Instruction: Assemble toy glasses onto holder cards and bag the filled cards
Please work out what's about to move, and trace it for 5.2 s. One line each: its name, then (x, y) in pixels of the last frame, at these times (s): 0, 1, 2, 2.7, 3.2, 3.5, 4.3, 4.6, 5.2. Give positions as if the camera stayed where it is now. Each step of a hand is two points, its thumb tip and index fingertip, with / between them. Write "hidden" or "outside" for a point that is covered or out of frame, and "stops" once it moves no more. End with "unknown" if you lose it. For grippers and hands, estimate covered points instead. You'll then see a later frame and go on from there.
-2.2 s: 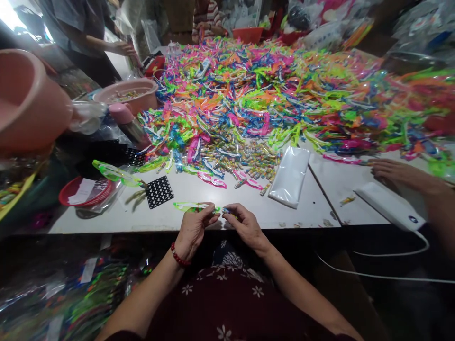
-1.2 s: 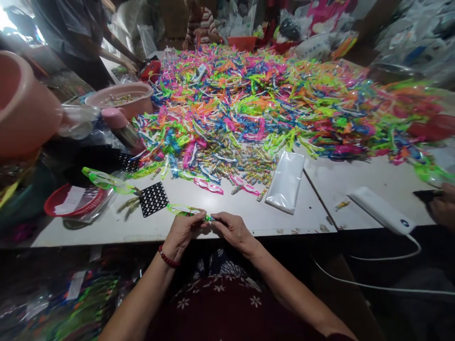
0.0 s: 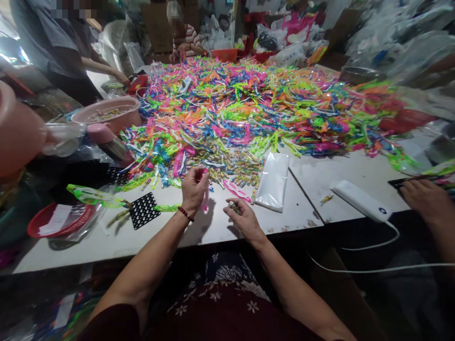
pink toy glasses: (205, 191) (194, 208) (195, 212) (194, 215) (165, 212) (164, 221) stops
pink toy glasses: (237, 190) (237, 190) (237, 190) (237, 190) (234, 187) (205, 203) (199, 241) (198, 245) (204, 245)
small patterned cap: (232, 205) (219, 216) (221, 218) (220, 222) (190, 212) stops
small patterned cap: hidden hidden hidden hidden hidden hidden (226, 212) (225, 218) (226, 225)
left hand: (209, 173)/(206, 172) (208, 204)/(205, 209) (211, 207)/(209, 214) (210, 211)/(208, 217) (188, 203)/(188, 213) (212, 194)/(209, 197) (219, 218)/(218, 222) (221, 224)/(221, 230) (223, 230)/(223, 236)
right hand: (225, 207)/(227, 201) (218, 220)/(219, 216) (223, 221)/(221, 216) (219, 227)/(215, 223) (242, 197)/(240, 192) (215, 215)/(214, 214) (226, 215)/(218, 208) (225, 220)/(221, 217) (226, 226)/(222, 225)

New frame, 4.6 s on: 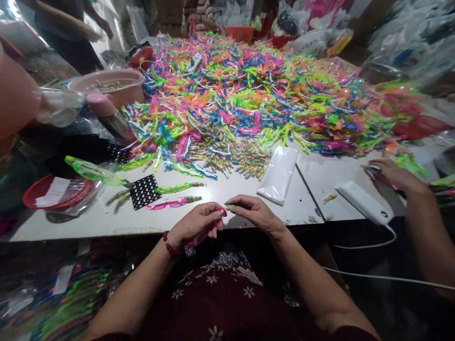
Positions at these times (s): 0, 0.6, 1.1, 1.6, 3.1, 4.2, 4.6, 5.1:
pink toy glasses: (205, 230) (209, 231) (210, 225) (179, 204) stops
blue toy glasses: (204, 171) (204, 171) (204, 171) (206, 172) (198, 189) (202, 192) (203, 193) (201, 196)
small patterned cap: (229, 207) (229, 213) (223, 221) (211, 193) hidden hidden hidden hidden
small patterned cap: hidden hidden hidden hidden (231, 200) (226, 202) (225, 205) (225, 207)
left hand: (226, 212)/(224, 218) (228, 218)/(226, 224) (223, 223)/(216, 231) (198, 171)/(201, 170) (217, 191)/(214, 192) (219, 194)/(214, 197) (221, 196)/(216, 197) (218, 198)/(216, 202)
right hand: (231, 209)/(225, 205) (231, 214)/(226, 213) (224, 221)/(219, 221) (227, 174)/(226, 174) (224, 201)/(224, 193) (225, 205)/(223, 202) (226, 205)/(223, 206) (224, 208)/(221, 209)

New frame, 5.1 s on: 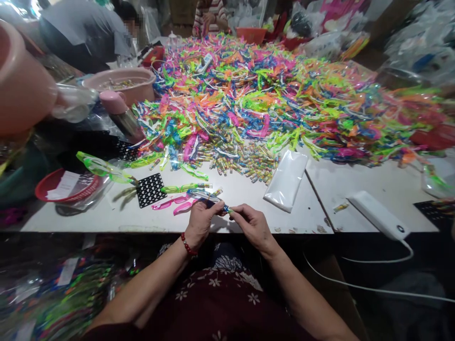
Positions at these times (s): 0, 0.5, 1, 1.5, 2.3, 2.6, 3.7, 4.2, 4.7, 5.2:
blue toy glasses: (208, 198) (213, 196) (215, 198) (232, 196) stops
green toy glasses: (194, 172) (194, 172) (194, 172) (197, 173) (193, 157) (209, 183) (207, 194) (237, 178) stops
black perforated holder card: (151, 189) (151, 189) (151, 189) (151, 189) (151, 189) (151, 189) (151, 189) (151, 189) (151, 189) (155, 173)
small patterned cap: (231, 211) (234, 210) (234, 214) hidden hidden (257, 202) (257, 202) hidden hidden hidden
small patterned cap: hidden hidden hidden hidden (233, 184) (227, 198) (229, 210) (238, 205) (245, 201) (252, 198)
left hand: (225, 201)/(222, 205) (229, 200)/(226, 206) (231, 202)/(225, 210) (199, 178)/(203, 178) (205, 154)/(200, 155) (220, 179)/(214, 182) (226, 197)/(220, 196) (208, 200)/(196, 187) (226, 209)/(219, 182) (191, 188)/(195, 179)
right hand: (230, 212)/(227, 212) (232, 213)/(228, 206) (230, 214)/(226, 213) (228, 175)/(227, 174) (231, 189)/(229, 183) (221, 200)/(226, 207) (230, 210)/(225, 213) (242, 197)/(238, 194) (231, 162)/(231, 162) (238, 158)/(236, 151)

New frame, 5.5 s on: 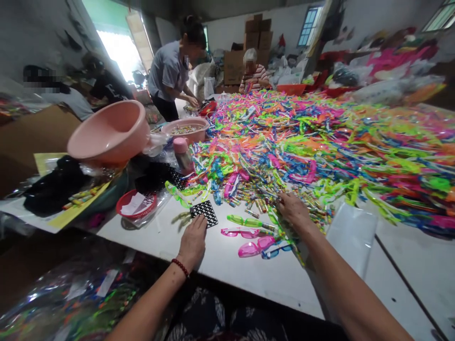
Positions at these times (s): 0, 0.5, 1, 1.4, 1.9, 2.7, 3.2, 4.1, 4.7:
blue toy glasses: hidden (259, 232) (241, 258) (248, 288) (248, 306) (242, 312) (257, 238) (242, 244) (242, 244)
blue toy glasses: hidden hidden hidden hidden hidden hidden hidden (263, 217) (284, 272)
black perforated holder card: (203, 214) (180, 212) stops
small patterned cap: hidden hidden (265, 274) (275, 269) (277, 283) (271, 305) hidden hidden hidden
small patterned cap: hidden hidden hidden hidden hidden hidden hidden (295, 242) (265, 261)
left hand: (196, 234)/(208, 220) (187, 228)/(191, 219) (251, 248)/(245, 241) (262, 272)/(258, 265) (269, 287)/(266, 287) (271, 310)/(265, 313) (256, 233)/(257, 230) (247, 216)/(237, 215) (259, 249)/(247, 251)
right hand: (282, 202)/(278, 200) (272, 242)/(266, 233) (260, 283)/(257, 262) (276, 272)/(266, 258) (279, 285)/(270, 275) (274, 306)/(263, 298) (285, 213)/(283, 214) (284, 242)/(284, 241) (267, 265)/(261, 252)

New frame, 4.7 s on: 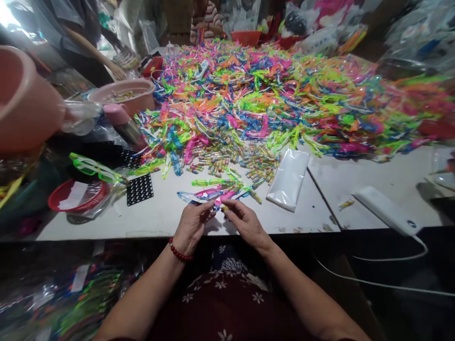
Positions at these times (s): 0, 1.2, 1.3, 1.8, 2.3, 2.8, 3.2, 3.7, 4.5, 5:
blue toy glasses: (197, 199) (197, 203) (196, 202) (207, 196) (194, 197) stops
blue toy glasses: hidden hidden hidden (173, 162) (169, 159) (170, 186) (183, 210) (193, 230) (193, 240) (195, 241)
small patterned cap: hidden hidden hidden hidden hidden hidden (216, 170) (229, 197) (222, 214) (223, 220)
left hand: (216, 200)/(208, 205) (217, 204)/(213, 203) (215, 202)/(212, 203) (200, 188)/(200, 196) (180, 166)/(174, 167) (177, 188)/(177, 179) (196, 195)/(196, 191) (212, 209)/(213, 208) (216, 219)/(217, 222) (220, 224)/(218, 229)
right hand: (224, 210)/(220, 202) (223, 214)/(219, 213) (222, 213)/(217, 212) (221, 170)/(220, 170) (223, 167)/(223, 168) (224, 163)/(223, 163) (215, 173)/(210, 172) (221, 202)/(222, 197) (224, 215)/(217, 213) (224, 223)/(221, 218)

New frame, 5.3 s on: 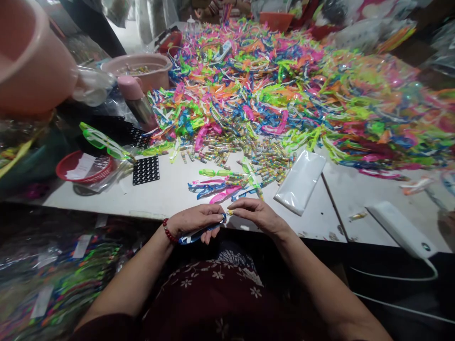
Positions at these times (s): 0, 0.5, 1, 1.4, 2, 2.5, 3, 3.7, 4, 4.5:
blue toy glasses: (202, 230) (203, 231) (203, 233) (204, 236) (218, 183) hidden hidden hidden hidden hidden
pink toy glasses: (200, 136) (200, 136) (200, 136) (200, 136) (200, 136) (201, 130) (198, 131) (225, 205) (212, 186) (211, 187)
small patterned cap: (230, 212) (229, 213) (230, 220) (231, 225) hidden hidden hidden hidden hidden hidden
small patterned cap: hidden hidden hidden hidden hidden hidden (243, 188) (245, 187) (237, 199) (233, 205)
left hand: (227, 217)/(224, 222) (229, 218)/(225, 223) (229, 222)/(224, 227) (232, 227)/(223, 232) (222, 180)/(222, 182) (207, 138)/(204, 136) (199, 141)/(198, 140) (230, 211)/(226, 210) (226, 190)/(218, 191) (226, 190)/(221, 191)
right hand: (234, 212)/(229, 208) (233, 213)/(231, 210) (234, 220)/(230, 218) (234, 225)/(231, 223) (251, 163)/(249, 163) (253, 161)/(250, 159) (238, 189)/(235, 182) (238, 189)/(233, 182) (236, 203)/(231, 195) (235, 205)/(231, 205)

